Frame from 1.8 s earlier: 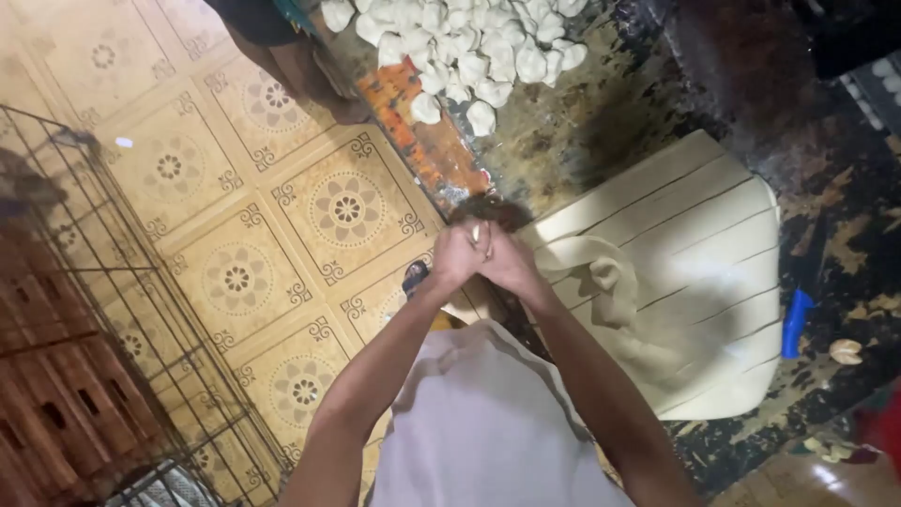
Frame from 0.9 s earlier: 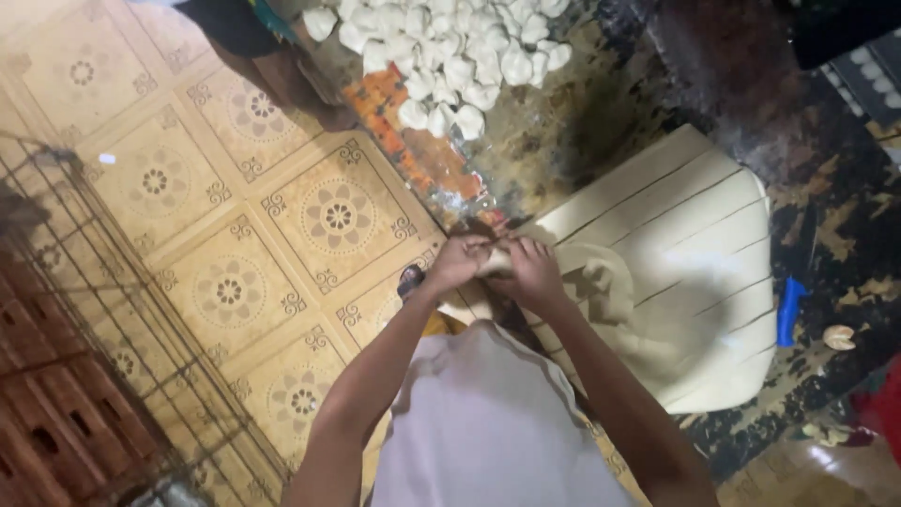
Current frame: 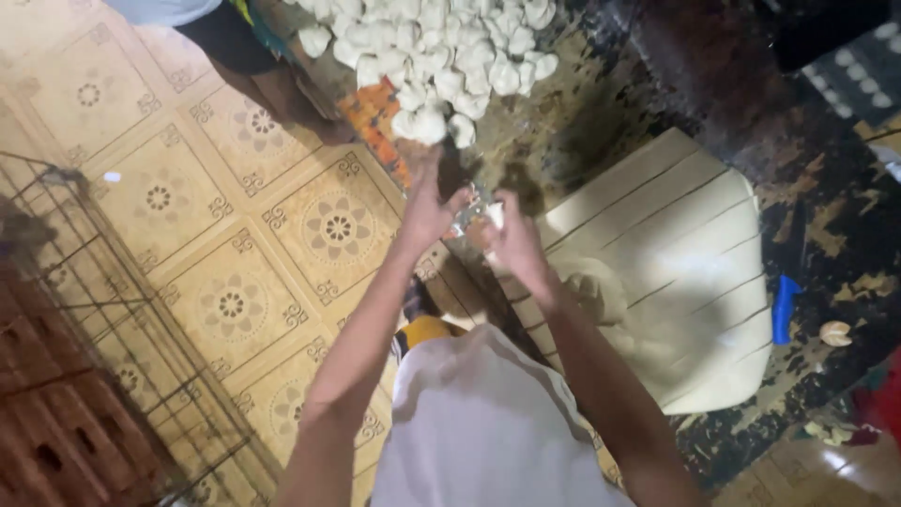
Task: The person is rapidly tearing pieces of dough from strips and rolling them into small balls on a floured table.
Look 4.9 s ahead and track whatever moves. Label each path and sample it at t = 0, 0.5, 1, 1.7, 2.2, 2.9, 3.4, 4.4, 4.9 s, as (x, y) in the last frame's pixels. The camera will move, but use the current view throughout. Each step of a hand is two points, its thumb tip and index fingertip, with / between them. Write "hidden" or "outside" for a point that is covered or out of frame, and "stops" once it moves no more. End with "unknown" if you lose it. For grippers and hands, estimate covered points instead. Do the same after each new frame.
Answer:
long dough strip: (563, 270) (567, 273) (565, 280) (568, 273) (536, 263) (533, 275) (520, 245) (513, 260) (502, 240)
left hand: (474, 194)/(444, 147) (508, 235)/(503, 238) (481, 201)/(451, 148) (524, 254)/(518, 257) (502, 201)/(478, 150) (524, 250)/(517, 259) (518, 186)/(488, 148) (507, 230)/(498, 244) (488, 169)/(461, 132)
right hand: (487, 230)/(495, 198) (486, 245)/(497, 251) (494, 227)/(508, 199) (509, 260)/(522, 249) (520, 213)/(529, 198) (503, 274)/(520, 238) (516, 241)/(521, 228) (491, 253)/(498, 257) (489, 249)/(493, 220)

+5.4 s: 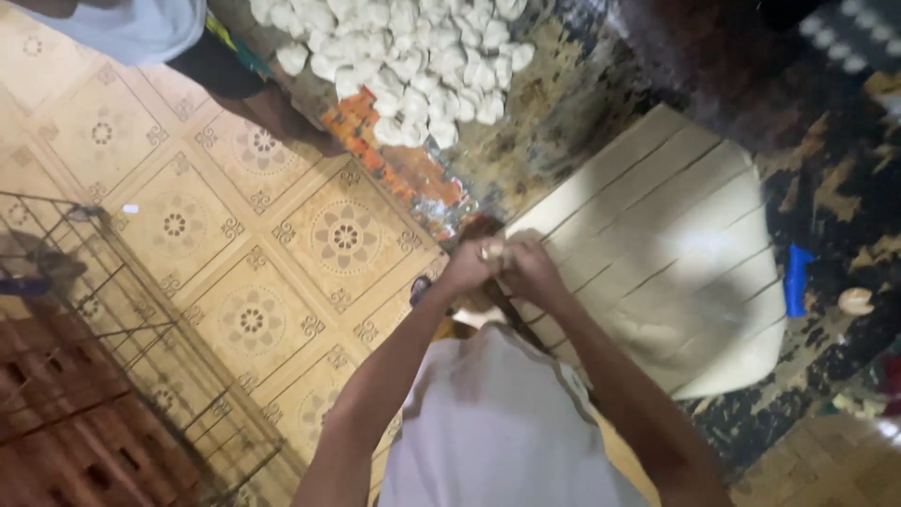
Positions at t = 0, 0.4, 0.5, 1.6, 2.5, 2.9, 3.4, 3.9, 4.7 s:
long dough strip: (497, 255) (502, 257) (496, 255) (521, 265) hidden hidden hidden hidden hidden
long dough strip: (594, 176) (594, 176) (594, 176) (594, 176) (602, 163) (500, 157) (484, 209) (622, 263) (618, 260)
left hand: (505, 273)/(505, 258) (500, 229)/(495, 236) (490, 217)/(487, 228) (525, 236)/(513, 251) (678, 127)/(675, 107) (439, 126)/(435, 126) (471, 211)/(449, 191) (549, 225)/(528, 247) (522, 184)/(494, 121)
right hand: (498, 274)/(504, 250) (483, 253)/(498, 252) (486, 257)/(494, 250) (509, 261)/(526, 276) (518, 189)/(525, 203) (542, 187)/(577, 186) (516, 253)/(513, 231) (505, 272)/(539, 219) (519, 222)/(535, 185)

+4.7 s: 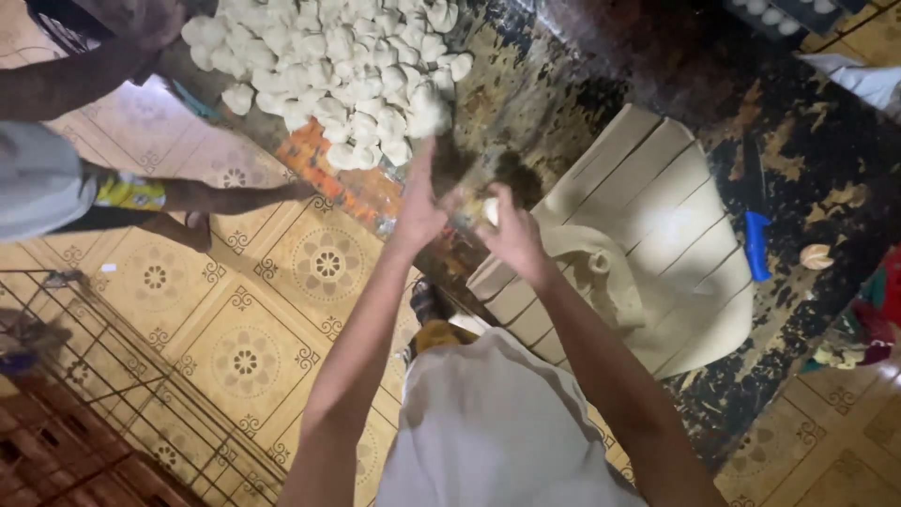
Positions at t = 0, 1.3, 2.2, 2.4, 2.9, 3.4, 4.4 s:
long dough strip: (580, 251) (584, 262) (587, 277) (571, 256) (585, 277) (578, 294) (538, 269)
small dough ball: hidden hidden hidden hidden (497, 239) (503, 82) (503, 82)
left hand: (471, 191)/(435, 135) (504, 254)/(499, 245) (508, 270)/(497, 265) (509, 256)/(510, 235) (512, 237)/(500, 249) (507, 263)/(506, 261) (506, 183)/(484, 161)
right hand: (478, 228)/(489, 190) (481, 260)/(487, 241) (480, 268)/(482, 245) (506, 261)/(514, 262) (498, 256)/(503, 257) (485, 263)/(487, 232) (493, 258)/(501, 249)

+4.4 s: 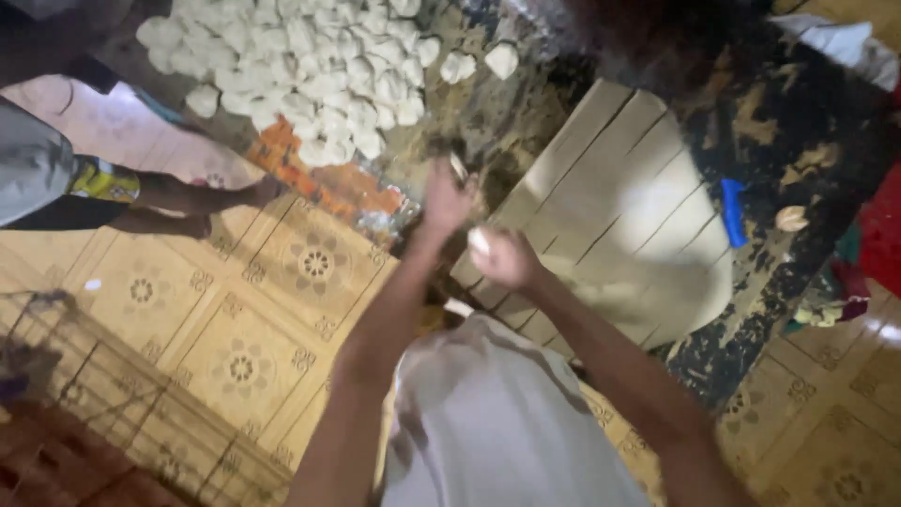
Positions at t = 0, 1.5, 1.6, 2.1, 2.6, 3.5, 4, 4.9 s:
long dough strip: (514, 261) (456, 295) (479, 242) (486, 247) (482, 252) (484, 246) (469, 249) (521, 235)
small dough ball: hidden (447, 172) (432, 133) (433, 121) (433, 121) (433, 121) (433, 121) hidden
left hand: (473, 178)/(451, 159) (463, 172)/(428, 163) (464, 178)/(420, 131) (487, 258)/(489, 242) (477, 224)/(472, 236) (485, 250)/(481, 239) (464, 213)/(458, 227) (494, 237)/(478, 239)
right hand: (468, 254)/(476, 244) (440, 304)/(435, 278) (460, 256)/(459, 221) (476, 263)/(484, 252) (473, 249)/(480, 255) (468, 266)/(487, 254) (466, 261)/(473, 255) (553, 230)/(555, 222)

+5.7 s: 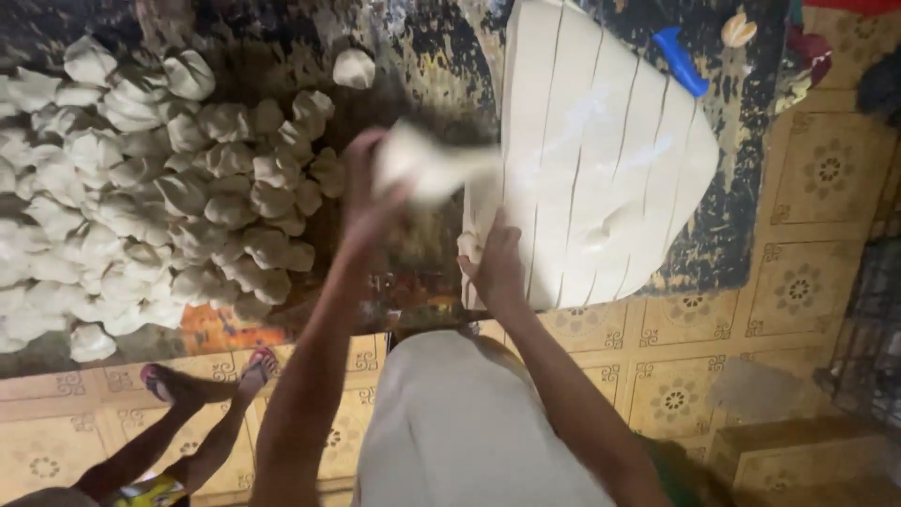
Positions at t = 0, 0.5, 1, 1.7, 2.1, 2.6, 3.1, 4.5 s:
long dough strip: (448, 169) (400, 255) (507, 271) (542, 240) (548, 231) (548, 222) (549, 220) (579, 249)
left hand: (422, 186)/(391, 136) (371, 328)/(334, 317) (445, 314)/(432, 309) (455, 301)/(459, 310) (450, 288)/(452, 290) (477, 308)/(466, 290) (453, 279)/(461, 289) (490, 304)/(445, 277)
right hand: (462, 260)/(502, 211) (469, 267)/(473, 243) (589, 232)/(576, 208) (462, 325)/(458, 304) (491, 340)/(485, 313) (484, 313)/(462, 295) (487, 315)/(491, 298) (485, 308)/(471, 273)

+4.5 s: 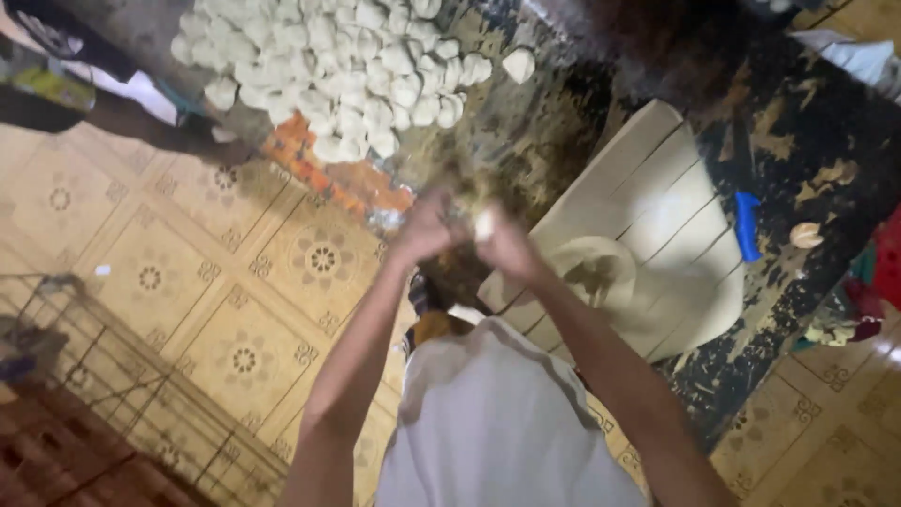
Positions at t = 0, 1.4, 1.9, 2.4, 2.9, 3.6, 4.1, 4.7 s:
long dough strip: (577, 259) (575, 262) (580, 263) (572, 273) (549, 269) (526, 254) (475, 257) (479, 243)
small dough ball: hidden hidden hidden hidden (510, 253) (512, 214) (464, 128) (464, 128)
left hand: (488, 225)/(471, 190) (491, 256)/(495, 236) (502, 233)/(489, 246) (511, 237)/(492, 173) (522, 262)/(523, 237) (520, 218)/(508, 227) (472, 253)/(447, 181) (468, 228)/(471, 230)
right hand: (477, 247)/(488, 216) (493, 264)/(496, 264) (494, 259)/(498, 259) (482, 234)/(486, 224) (519, 264)/(522, 253) (518, 252)/(526, 246) (456, 252)/(434, 209) (462, 273)/(482, 213)

